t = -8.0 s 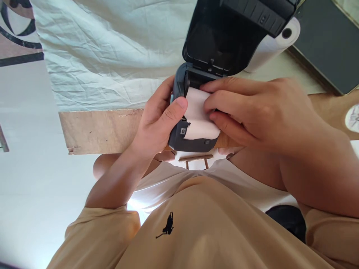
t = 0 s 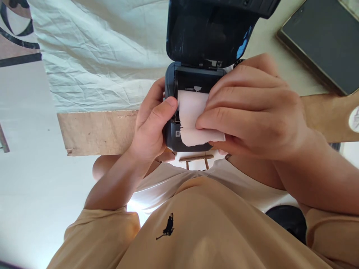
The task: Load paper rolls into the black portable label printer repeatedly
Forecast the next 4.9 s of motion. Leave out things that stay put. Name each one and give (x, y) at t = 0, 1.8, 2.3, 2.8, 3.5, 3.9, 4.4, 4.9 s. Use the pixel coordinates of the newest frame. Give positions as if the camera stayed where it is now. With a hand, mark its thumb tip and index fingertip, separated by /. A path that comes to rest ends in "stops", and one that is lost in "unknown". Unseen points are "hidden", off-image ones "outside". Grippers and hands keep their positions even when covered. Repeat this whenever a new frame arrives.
black portable label printer: (194, 105) (195, 105) (196, 104) (197, 103) (197, 107) (198, 108) stops
thicker white paper roll: (196, 114) (197, 111) (198, 110) (200, 128) (198, 135) (197, 136) stops
left hand: (212, 100)/(183, 91) (177, 144)/(170, 69) (202, 113)/(181, 63) (187, 131)/(168, 65) unknown

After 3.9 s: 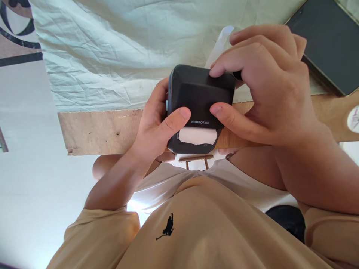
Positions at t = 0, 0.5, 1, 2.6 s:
left hand: (213, 110)/(185, 92) (216, 111)/(185, 91) (136, 82)/(186, 85) (149, 73)/(181, 94)
right hand: (213, 109)/(208, 78) (211, 109)/(204, 77) (212, 113)/(207, 78) (199, 121)/(197, 72)

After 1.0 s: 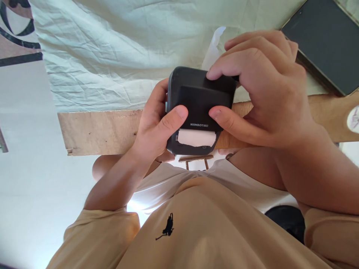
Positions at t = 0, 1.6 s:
black portable label printer: (200, 110) (194, 105)
thicker white paper roll: (197, 137) (195, 130)
left hand: (135, 82)/(186, 86) (149, 73)/(181, 94)
right hand: (212, 113)/(207, 79) (199, 122)/(197, 72)

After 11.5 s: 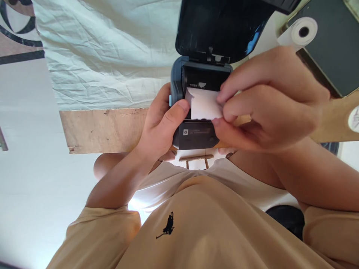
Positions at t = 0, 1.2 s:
thin paper roll with black core: (205, 103) (207, 128)
left hand: (211, 87)/(188, 98) (193, 113)/(184, 82)
right hand: (195, 142)/(202, 119) (213, 110)/(199, 67)

